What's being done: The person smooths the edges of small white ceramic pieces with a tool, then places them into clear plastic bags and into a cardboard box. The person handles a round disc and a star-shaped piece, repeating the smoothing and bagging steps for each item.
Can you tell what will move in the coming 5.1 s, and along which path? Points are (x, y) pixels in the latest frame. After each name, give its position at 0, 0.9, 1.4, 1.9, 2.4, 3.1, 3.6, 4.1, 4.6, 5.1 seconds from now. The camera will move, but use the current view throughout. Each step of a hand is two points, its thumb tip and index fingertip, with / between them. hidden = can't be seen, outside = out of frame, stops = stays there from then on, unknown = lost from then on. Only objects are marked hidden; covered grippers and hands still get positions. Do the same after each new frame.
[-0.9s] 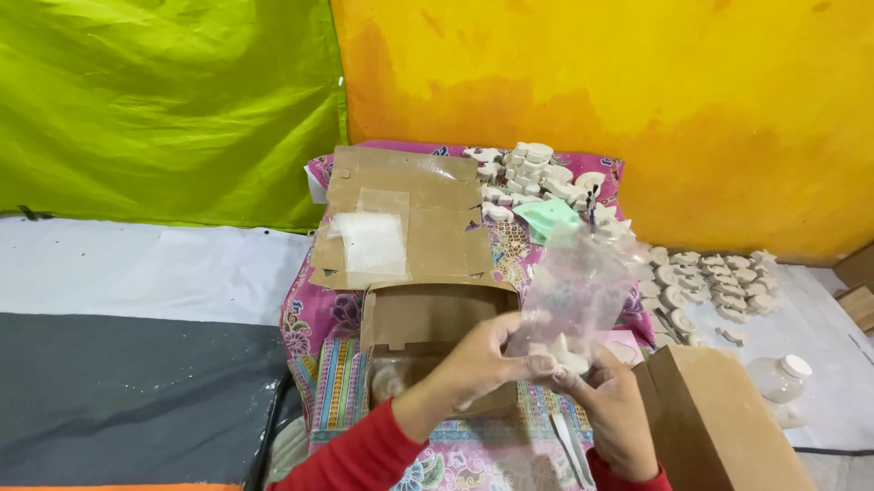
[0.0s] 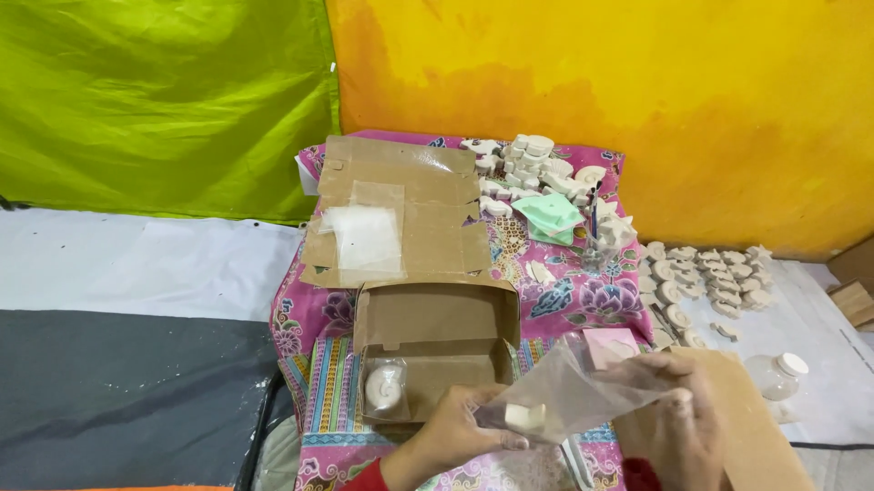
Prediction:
clear plastic bag: (574, 390) (552, 382) (529, 362) (469, 233) (433, 200) (421, 235) (422, 224) (420, 223) (423, 229) (419, 221)
white ceramic star: (524, 415) (506, 408) (503, 396) (464, 283) (419, 196) (418, 209) stops
left hand: (527, 449)/(532, 404) (513, 436)/(509, 408) (503, 418)/(502, 392) (455, 255)/(450, 262) (400, 198)/(408, 203) (393, 261)/(419, 243) (404, 246)/(395, 249) (402, 241)/(410, 220) (403, 257)/(406, 243) (407, 237)/(404, 238)
right hand: (671, 393)/(637, 365) (611, 415)/(585, 377) (590, 417)/(570, 313) (492, 223)/(482, 217) (447, 214)/(434, 199) (448, 264)/(429, 243) (445, 247)/(442, 250) (440, 240)/(432, 225) (438, 265)/(434, 247) (446, 242)/(443, 239)

